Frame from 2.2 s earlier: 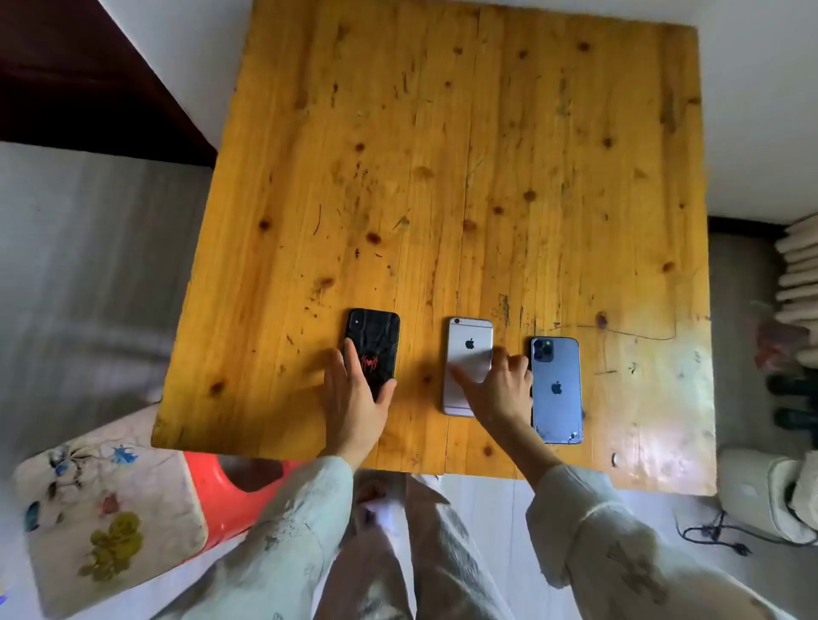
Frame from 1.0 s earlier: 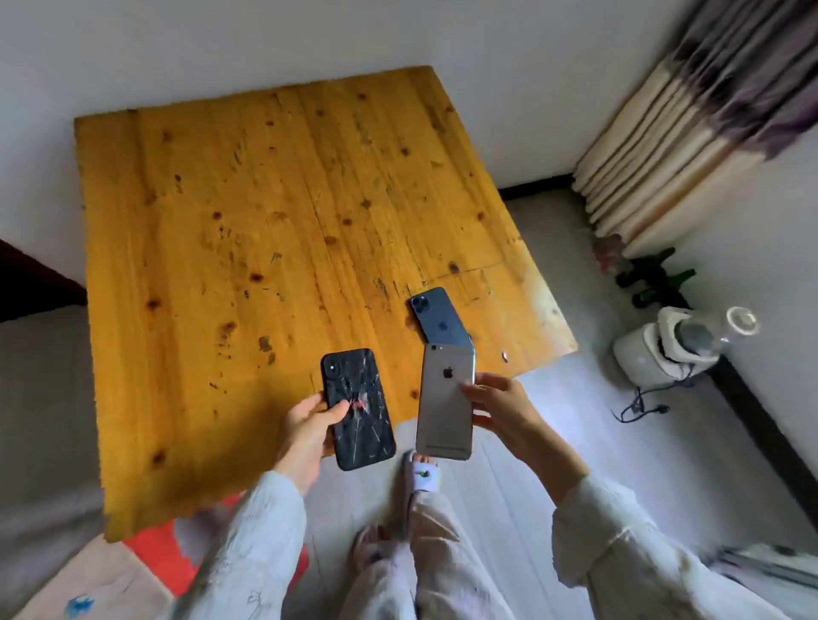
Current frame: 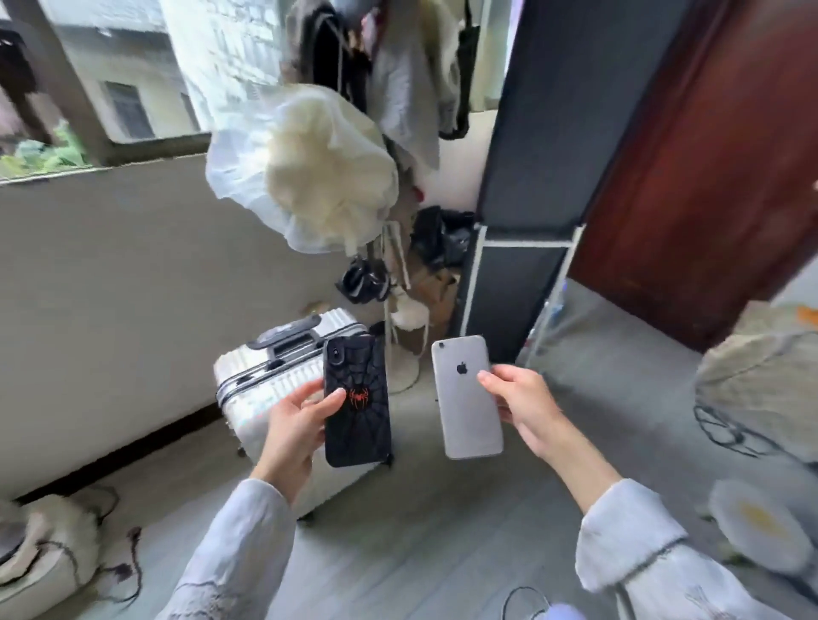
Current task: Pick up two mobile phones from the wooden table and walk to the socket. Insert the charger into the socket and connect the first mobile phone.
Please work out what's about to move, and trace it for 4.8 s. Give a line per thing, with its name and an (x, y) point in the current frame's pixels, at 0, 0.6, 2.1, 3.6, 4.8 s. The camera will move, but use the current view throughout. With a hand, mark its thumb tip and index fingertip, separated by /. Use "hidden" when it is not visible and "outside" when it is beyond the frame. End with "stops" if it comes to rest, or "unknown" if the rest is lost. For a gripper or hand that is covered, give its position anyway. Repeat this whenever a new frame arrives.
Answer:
black phone with red spider case: (357, 400) (653, 218) outside outside outside
silver iPhone: (467, 396) (736, 241) outside outside outside
left hand: (344, 391)/(340, 372) (645, 213)/(646, 208) outside outside outside
right hand: (478, 373)/(467, 376) (749, 248)/(742, 248) outside outside outside

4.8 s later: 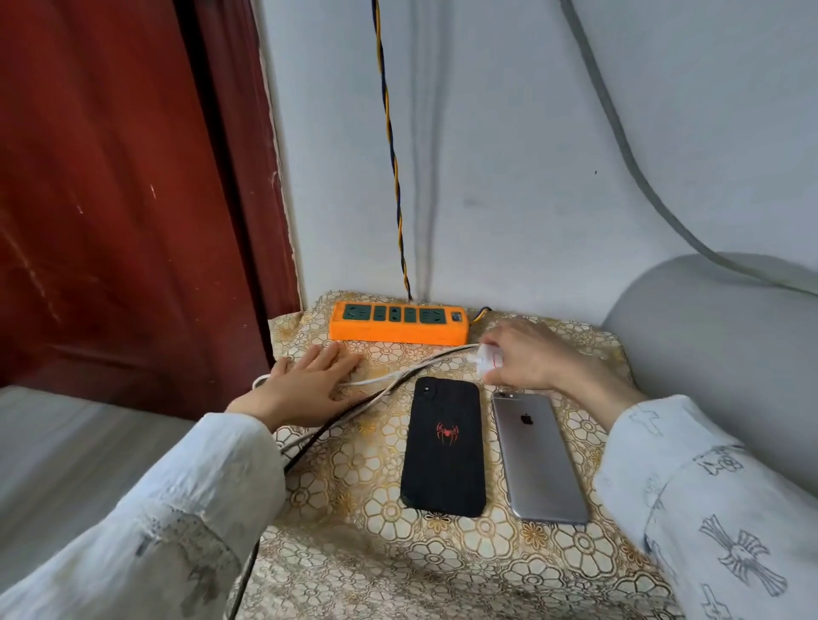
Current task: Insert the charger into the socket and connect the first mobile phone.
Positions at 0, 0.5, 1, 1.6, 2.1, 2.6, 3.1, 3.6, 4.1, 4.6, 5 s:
white charger plug with white lead: (489, 360) (486, 300) (431, 290) (428, 302) stops
white charging cable: (371, 380) (372, 331) (352, 324) (353, 337) (354, 336) (269, 291) (296, 349) (236, 292) (292, 357) (268, 321) (289, 241)
left hand: (364, 394)/(361, 349) (344, 353)/(350, 349) (341, 397)/(337, 345) (343, 397)/(337, 338) (341, 398)/(337, 342) (285, 289)/(288, 290) (241, 310)/(273, 291) (255, 307)/(268, 314) (255, 205)/(290, 226) (252, 363)/(269, 369) (301, 263)/(312, 262)
right hand: (480, 375)/(479, 344) (473, 314)/(485, 282) (426, 288)/(425, 267) (423, 308)/(424, 280) (422, 313)/(424, 281) (366, 338)/(361, 329) (288, 369)/(273, 386) (378, 327)/(351, 321) (284, 382)/(270, 393) (434, 273)/(399, 277) (230, 406)/(230, 416)

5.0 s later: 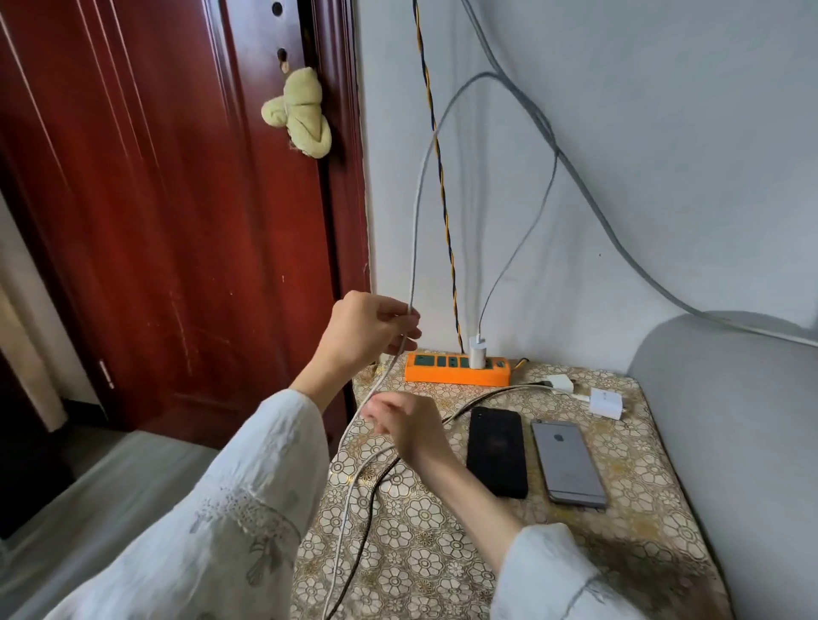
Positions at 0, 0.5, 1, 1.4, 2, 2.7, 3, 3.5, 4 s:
white charging cable: (410, 307) (413, 380) (383, 338) (349, 289) (357, 399) (350, 346) (382, 361) (480, 457) (486, 468)
left hand: (412, 318)/(418, 318) (378, 424)/(385, 413) (328, 379)/(335, 382) (354, 298)/(357, 304) (352, 360)/(352, 345) (308, 327)/(319, 326) (348, 394)/(354, 396) (445, 466)/(451, 483) (433, 486)/(444, 497)
right hand: (367, 401)/(363, 411) (432, 361)/(423, 366) (460, 337)/(447, 339) (335, 430)/(331, 419) (355, 399)/(345, 401) (362, 406)/(354, 412) (435, 337)/(428, 327) (493, 439)/(497, 425) (485, 438)/(475, 431)

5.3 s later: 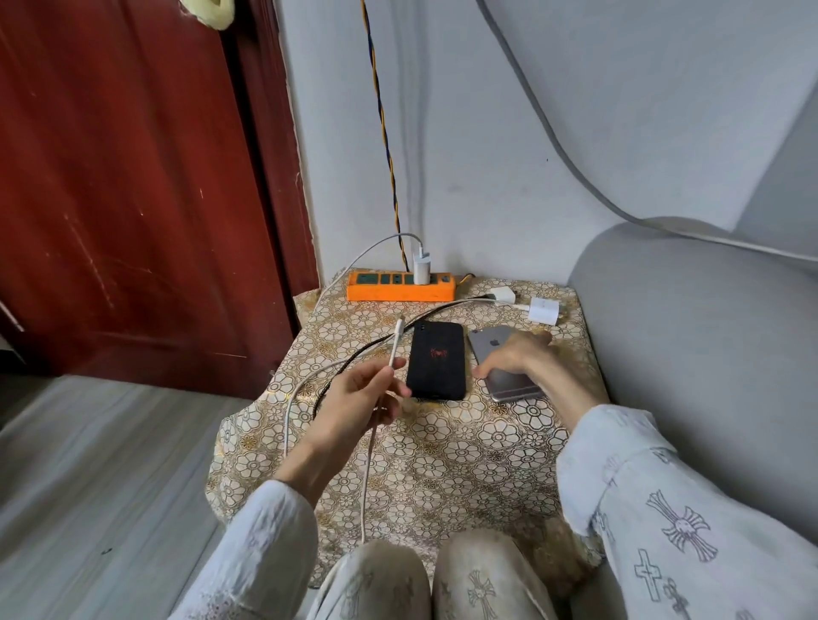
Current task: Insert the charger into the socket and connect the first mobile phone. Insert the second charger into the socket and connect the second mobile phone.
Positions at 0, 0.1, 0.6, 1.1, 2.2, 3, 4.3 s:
silver iPhone: (504, 363) (503, 360) (486, 332) (465, 322) (454, 323) (467, 318) (530, 334)
white charging cable: (374, 428) (379, 430) (405, 452) (389, 466) (377, 474) (434, 466) (386, 243)
black charging cable: (351, 358) (351, 358) (351, 358) (351, 358) (351, 358) (351, 358) (420, 301)
left hand: (394, 368)/(411, 361) (395, 379)/(408, 363) (422, 390)/(438, 393) (422, 376)/(432, 389) (413, 378)/(437, 368) (451, 395)/(458, 405) (394, 334)/(399, 323)
right hand: (473, 376)/(504, 353) (480, 366)/(505, 350) (496, 340)/(497, 326) (474, 330)/(475, 319) (464, 330)/(465, 315) (479, 320)/(481, 302) (520, 299)/(493, 279)

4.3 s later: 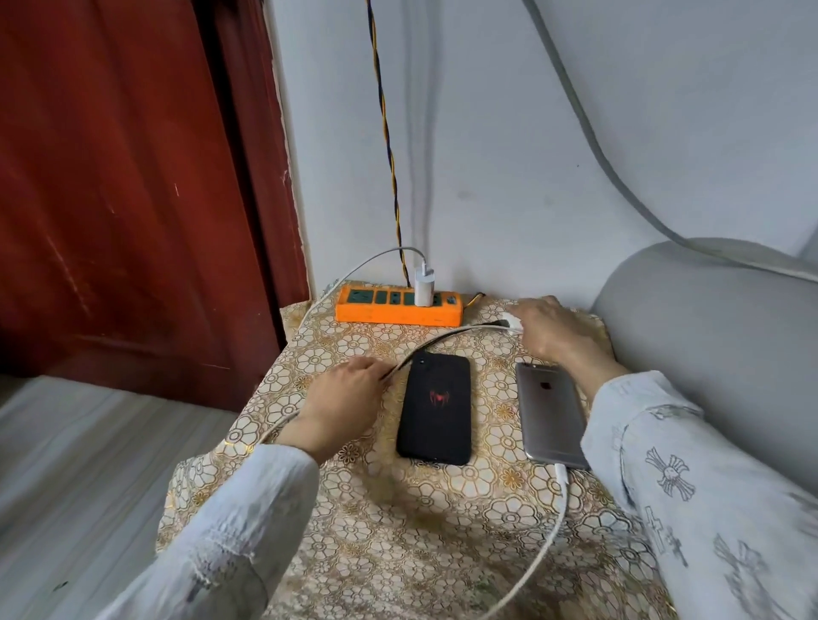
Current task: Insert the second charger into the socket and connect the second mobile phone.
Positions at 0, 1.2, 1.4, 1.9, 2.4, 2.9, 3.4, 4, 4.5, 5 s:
small white charger plug with black lead: (514, 325) (386, 291) (376, 289) (327, 253) (357, 277) (360, 276) (359, 276) (359, 275) (361, 281) (364, 284)
black charging cable: (415, 350) (287, 402) (291, 387) (284, 364) (293, 351) (296, 351) stops
left hand: (386, 370)/(393, 354) (360, 285)/(356, 281) (352, 277)/(353, 276) (301, 245)/(302, 248) (346, 255)/(348, 254) (352, 253)/(354, 253) (350, 254)/(351, 254) (350, 253)/(353, 253) (355, 262)/(355, 261) (369, 284)/(371, 273)
right hand: (538, 329)/(507, 302) (375, 304)/(380, 260) (370, 299)/(377, 254) (422, 314)/(431, 283) stops

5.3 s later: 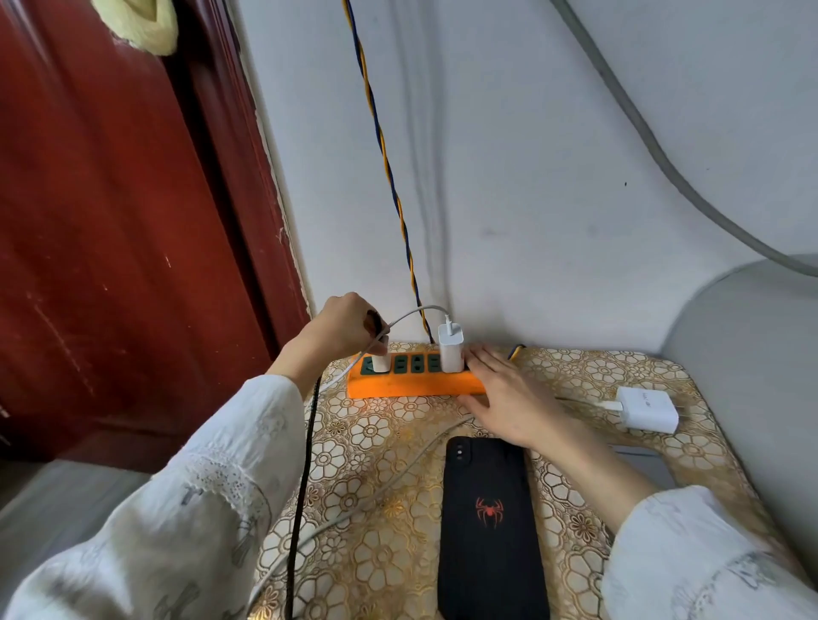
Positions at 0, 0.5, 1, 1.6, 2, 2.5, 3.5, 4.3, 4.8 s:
black charging cable: (307, 467) (308, 455) (313, 578) (409, 553) (342, 571) (426, 492) (373, 556) (370, 543) (390, 505)
left hand: (386, 348)/(383, 337) (368, 338)/(363, 343) (328, 465)/(339, 477) outside (314, 317)/(356, 338) outside/(496, 619) (306, 580)/(328, 523) (337, 571)/(335, 474) (238, 517)/(261, 466)
right hand: (453, 388)/(461, 338) (455, 388)/(466, 338) (318, 586)/(308, 591) (420, 384)/(393, 416) outside (425, 221)/(372, 254) (387, 618)/outside (411, 558)/outside (514, 592)/outside

